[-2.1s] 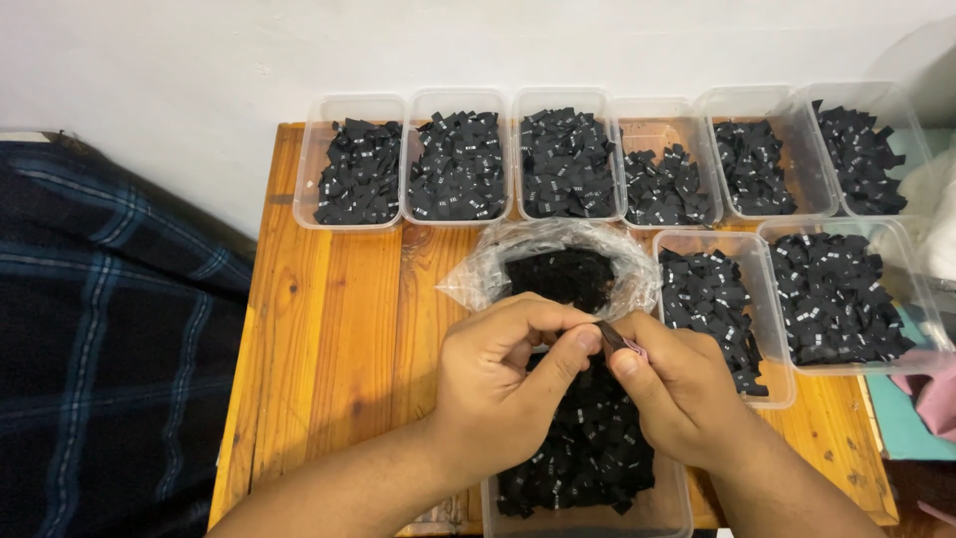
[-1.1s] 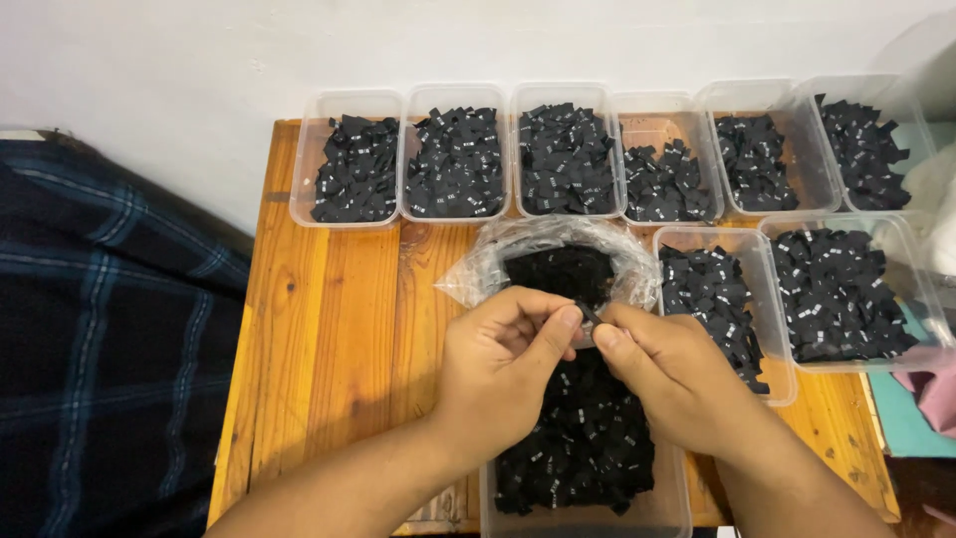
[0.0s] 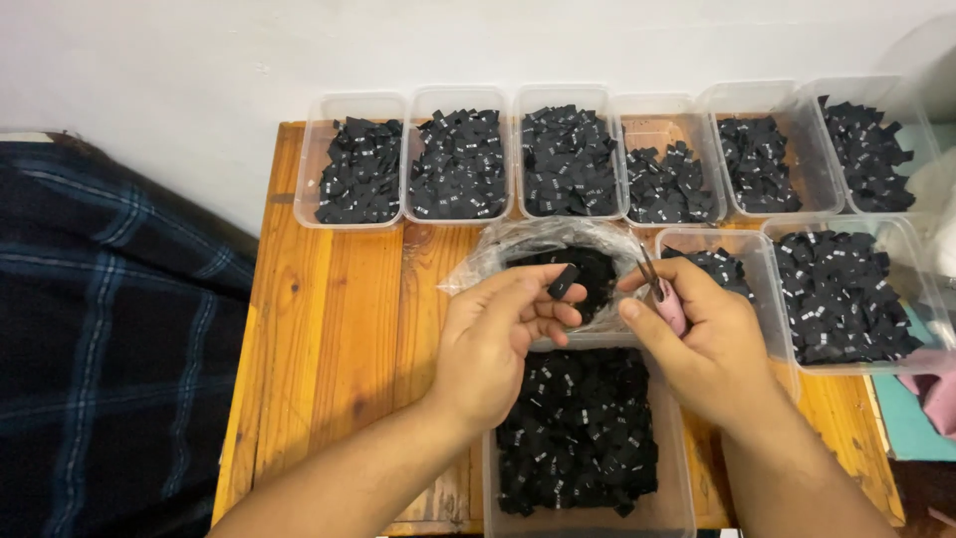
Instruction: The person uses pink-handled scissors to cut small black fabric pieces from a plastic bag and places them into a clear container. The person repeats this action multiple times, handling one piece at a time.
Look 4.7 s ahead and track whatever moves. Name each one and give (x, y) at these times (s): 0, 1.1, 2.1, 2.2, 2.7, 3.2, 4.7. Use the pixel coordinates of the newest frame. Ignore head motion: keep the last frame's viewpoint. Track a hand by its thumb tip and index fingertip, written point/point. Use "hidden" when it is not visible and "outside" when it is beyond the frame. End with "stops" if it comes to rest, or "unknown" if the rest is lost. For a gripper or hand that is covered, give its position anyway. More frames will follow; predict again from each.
pink-handled thread snips: (663, 296) (711, 285) (911, 323) (909, 326) (779, 366) (710, 364) (671, 362)
small black fabric label: (563, 281) (636, 302) hidden hidden hidden hidden hidden
left hand: (531, 280)/(567, 270) (586, 311)/(599, 289) (601, 386)/(608, 377) (598, 380)/(598, 379) (504, 395)/(536, 396) (556, 399)/(548, 411) (579, 378)/(565, 379)
right hand: (629, 303)/(626, 291) (662, 296)/(657, 295) (871, 316)/(856, 304) (861, 311)/(851, 301) (735, 375)/(733, 356) (663, 377)/(654, 370) (618, 371)/(616, 364)

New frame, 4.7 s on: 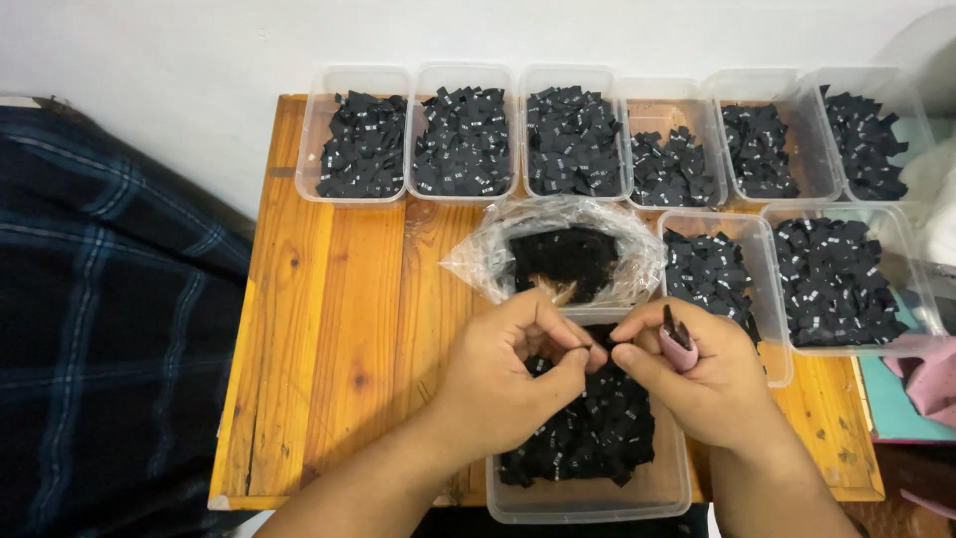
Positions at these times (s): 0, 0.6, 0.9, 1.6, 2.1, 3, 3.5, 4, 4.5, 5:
pink-handled thread snips: (675, 341) (681, 348) (684, 338) (618, 332) (618, 334) (616, 334) (607, 329) (614, 315) (621, 309) (621, 311)
small black fabric label: (600, 338) (613, 347) (615, 331) (585, 311) (587, 315) (585, 316) (586, 316) (572, 294) (554, 287) (558, 289)
left hand: (588, 353)/(574, 353) (612, 357)/(614, 351) (600, 341)/(600, 334) (575, 319)/(579, 311) (579, 324)/(585, 316) (581, 326)/(586, 318) (577, 323)/(584, 317) (560, 304)/(573, 286) (549, 302)/(546, 272) (550, 300)/(543, 283)
right hand: (622, 349)/(621, 342) (622, 351)/(623, 347) (636, 340)/(624, 329) (620, 342)/(602, 338) (616, 344)/(600, 339) (616, 342)/(596, 336) (615, 339)/(607, 353) (617, 327)/(599, 329) (622, 323)/(617, 283) (620, 323)/(615, 287)

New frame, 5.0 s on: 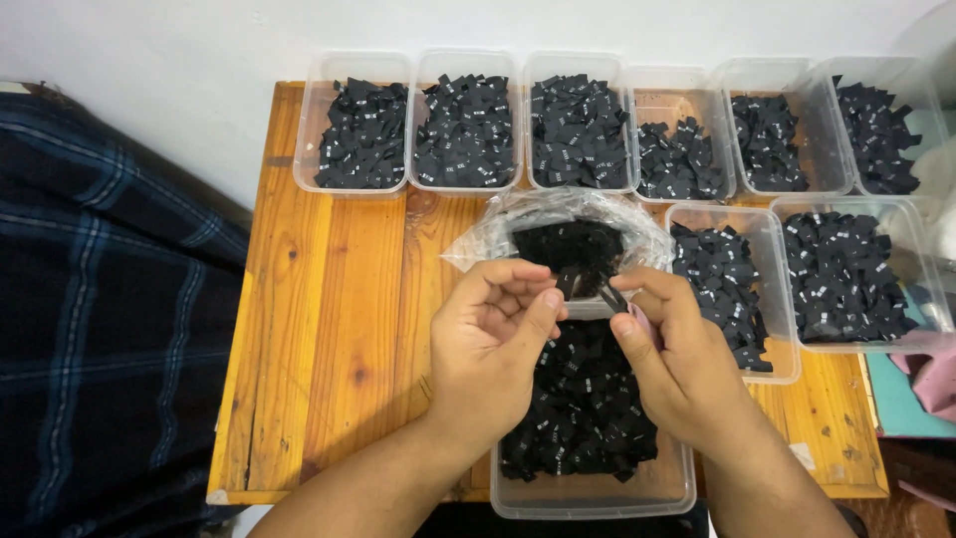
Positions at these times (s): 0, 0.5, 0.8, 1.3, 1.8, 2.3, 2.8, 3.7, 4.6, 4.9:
pink-handled thread snips: (627, 306) (681, 327) (682, 330) (662, 333) (673, 328) (676, 330) (690, 316) (666, 333) (611, 336) (608, 337)
small black fabric label: (565, 284) (607, 312) (618, 322) (602, 331) (596, 323) (603, 330) (614, 330) (587, 315) (591, 319) (592, 322)
left hand: (556, 295)/(549, 278) (593, 325)/(584, 310) (605, 335)/(608, 302) (598, 333)/(603, 327) (589, 324)/(596, 300) (593, 328)/(603, 317) (598, 337)/(602, 320) (584, 325)/(598, 299) (586, 327)/(591, 317) (587, 333)/(589, 323)
right hand: (627, 319)/(622, 282) (635, 331)/(627, 310) (629, 328)/(633, 334) (608, 346)/(616, 356) (613, 339)/(621, 347) (617, 337)/(623, 345) (632, 329)/(625, 314) (613, 344)/(623, 352) (615, 352)/(595, 344) (614, 355)/(602, 358)

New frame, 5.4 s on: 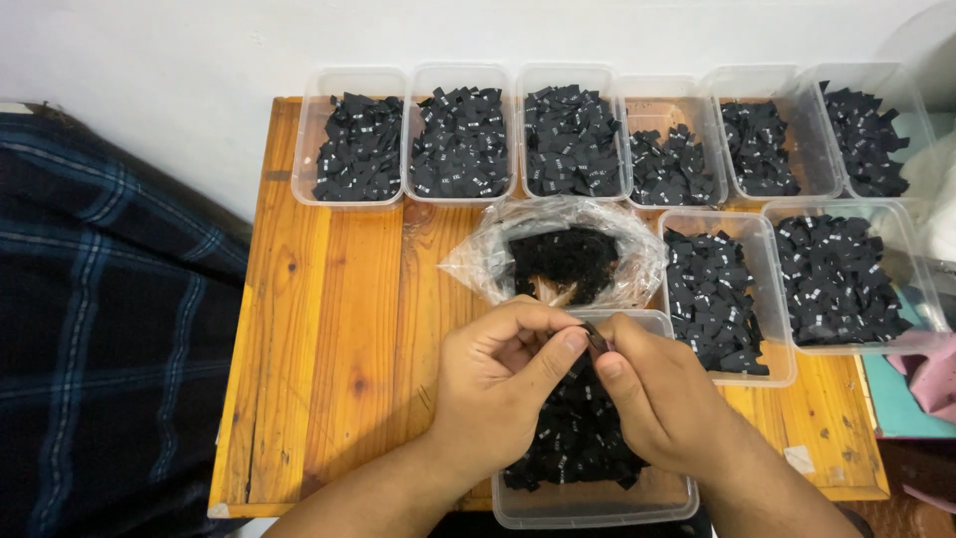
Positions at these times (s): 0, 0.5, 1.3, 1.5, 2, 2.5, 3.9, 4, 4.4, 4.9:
pink-handled thread snips: (599, 342) (599, 343) (597, 343) (596, 341) (589, 331) (587, 320) (674, 333) (694, 313) (822, 306) (931, 319)
small black fabric label: (584, 327) (586, 329) (587, 332) (586, 331) (580, 320) (577, 311) (596, 350) (615, 335) hidden hidden
left hand: (582, 337)/(582, 331) (584, 339)/(584, 335) (582, 342)/(581, 336) (580, 339)/(580, 336) (576, 329)/(574, 326) (571, 319)/(573, 319) (608, 368)/(581, 287) (600, 359)/(584, 291) (536, 316)/(522, 274) (544, 320)/(531, 281)
right hand: (606, 358)/(605, 373) (608, 359)/(614, 379) (607, 358)/(618, 380) (605, 354)/(612, 376) (598, 343)/(616, 372) (594, 334)/(614, 366) (620, 340)/(617, 346) (641, 324)/(641, 340) (764, 300)/(763, 309) (876, 298)/(873, 311)

